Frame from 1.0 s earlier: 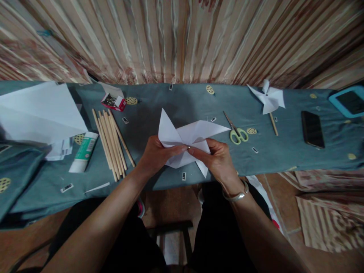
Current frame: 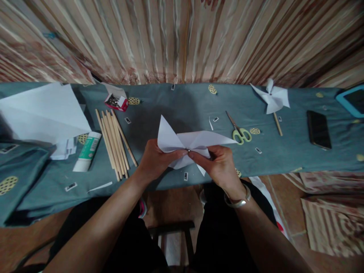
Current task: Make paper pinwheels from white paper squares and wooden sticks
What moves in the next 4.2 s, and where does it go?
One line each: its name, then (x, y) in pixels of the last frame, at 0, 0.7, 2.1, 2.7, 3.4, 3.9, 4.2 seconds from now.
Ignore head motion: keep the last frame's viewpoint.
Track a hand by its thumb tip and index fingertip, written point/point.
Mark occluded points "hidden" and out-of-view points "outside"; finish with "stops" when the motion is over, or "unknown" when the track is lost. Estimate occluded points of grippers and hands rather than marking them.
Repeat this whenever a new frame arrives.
white paper pinwheel head: (188, 149) (187, 148) (188, 149) (186, 149) (184, 153) (181, 154) (179, 159)
left hand: (187, 153)/(185, 146) (188, 153)/(185, 146) (189, 152)/(184, 147) (187, 153)/(183, 145) (186, 158)/(182, 150) (182, 159)/(180, 151) (182, 166)/(180, 154)
right hand: (189, 154)/(189, 157) (188, 153)/(186, 151) (189, 153)/(187, 154) (189, 152)/(188, 151) (186, 158)/(185, 154) (184, 157)/(183, 154) (182, 160)/(181, 157)

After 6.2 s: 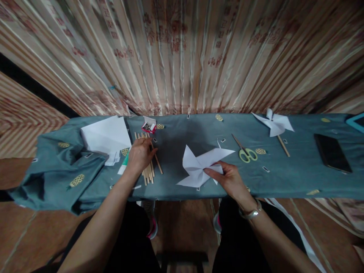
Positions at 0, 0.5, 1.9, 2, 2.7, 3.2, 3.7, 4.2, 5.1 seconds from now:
white paper pinwheel head: (202, 168) (202, 170) (203, 150) (199, 150) (207, 169) (209, 169) (210, 169) (211, 169) (216, 176)
wooden stick: (156, 158) (162, 163) (187, 155) (190, 154) (198, 159) (206, 160) (204, 159) (205, 159) (202, 167)
left hand: (155, 148)/(154, 140) (161, 153)/(159, 153) (198, 153)/(196, 154) (199, 150)/(196, 150) (199, 163)/(200, 161) (202, 166)/(200, 168) (204, 164)/(199, 169) (203, 164)/(201, 166) (193, 167)/(198, 168)
right hand: (204, 170)/(203, 169) (205, 173)/(203, 171) (205, 152)/(202, 149) (204, 152)/(201, 148) (224, 171)/(215, 157) (226, 170)/(218, 153) (227, 170)/(219, 152) (226, 170)/(217, 157) (229, 169)/(218, 161)

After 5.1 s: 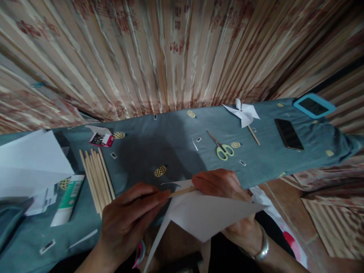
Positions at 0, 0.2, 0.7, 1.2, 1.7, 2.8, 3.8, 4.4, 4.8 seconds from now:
white paper pinwheel head: (192, 210) (192, 210) (185, 201) (172, 161) (154, 147) (161, 140) (172, 145) (175, 146) (175, 145)
wooden stick: (174, 194) (174, 194) (176, 191) (164, 190) (154, 189) (160, 180) (170, 181) (172, 191) (171, 187)
left hand: (161, 200)/(169, 197) (163, 201)/(171, 197) (171, 196)/(177, 196) (158, 188)/(159, 189) (156, 178)/(155, 170) (164, 183)/(161, 177) (172, 187)/(171, 177) (175, 187)/(173, 183) (174, 187)/(171, 180)
right hand: (208, 201)/(194, 184) (206, 196)/(193, 185) (203, 190)/(195, 175) (206, 172)/(225, 140) (161, 197)/(158, 192) (197, 156)/(194, 161) (187, 167)/(187, 166) (172, 184)/(174, 189) (205, 155)/(206, 149)

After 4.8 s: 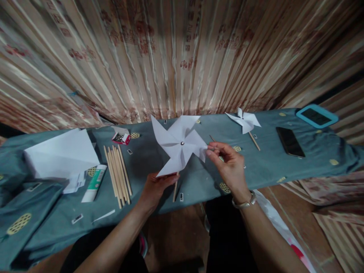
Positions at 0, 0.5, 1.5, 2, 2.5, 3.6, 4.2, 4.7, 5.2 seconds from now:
white paper pinwheel head: (182, 143) (179, 143) (180, 143) (182, 143) (175, 143) (181, 143) (175, 141) (174, 142) (161, 139)
wooden stick: (177, 178) (177, 172) (176, 177) (178, 175) (176, 171) (177, 175) (176, 171) (177, 184) (176, 173)
right hand: (206, 152)/(208, 148) (194, 161)/(200, 169) (209, 148)/(209, 146) (203, 153)/(203, 153) (188, 166)/(190, 171) (207, 152)/(208, 152) (188, 167)/(192, 177) (174, 177)/(177, 184) (175, 181)/(175, 183)

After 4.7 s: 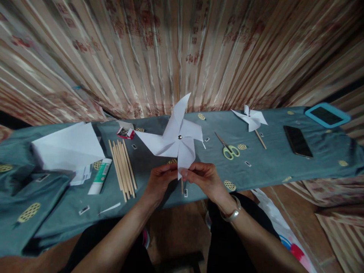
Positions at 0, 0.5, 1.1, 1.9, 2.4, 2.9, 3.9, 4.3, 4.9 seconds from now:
white paper pinwheel head: (180, 137) (166, 135) (241, 108) (242, 120) stops
wooden stick: (182, 180) (181, 169) (255, 132) (252, 140) stops
white paper square: (73, 147) (73, 147) (73, 147) (73, 147) (73, 147) (77, 153) (105, 149) (178, 170) (187, 175)
left hand: (184, 172)/(184, 168) (184, 169)/(181, 164) (184, 170)/(181, 162) (182, 184)/(183, 178) unknown
right hand: (180, 172)/(182, 179) (179, 177)/(180, 179) (247, 139)/(248, 144) (229, 146)/(229, 148) outside (77, 171)/(86, 170) (114, 161)/(119, 161) (201, 186)/(193, 179) (202, 180)/(200, 179)

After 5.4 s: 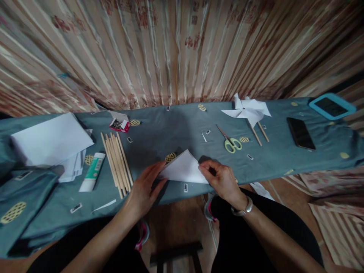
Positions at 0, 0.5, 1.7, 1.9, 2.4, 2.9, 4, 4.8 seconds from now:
left hand: (165, 179)/(167, 163) (184, 201)/(187, 178) (186, 202)/(186, 176) (186, 203)/(186, 176) (185, 201)/(186, 176) (178, 198)/(181, 176) (185, 199)/(187, 180) (187, 192)/(182, 168)
right hand: (201, 168)/(199, 170) (201, 165)/(200, 169) (201, 164)/(200, 168) (201, 164)/(200, 168) (190, 170)/(198, 153) (197, 177)/(203, 157) (203, 198)/(203, 174) (205, 195)/(205, 175)

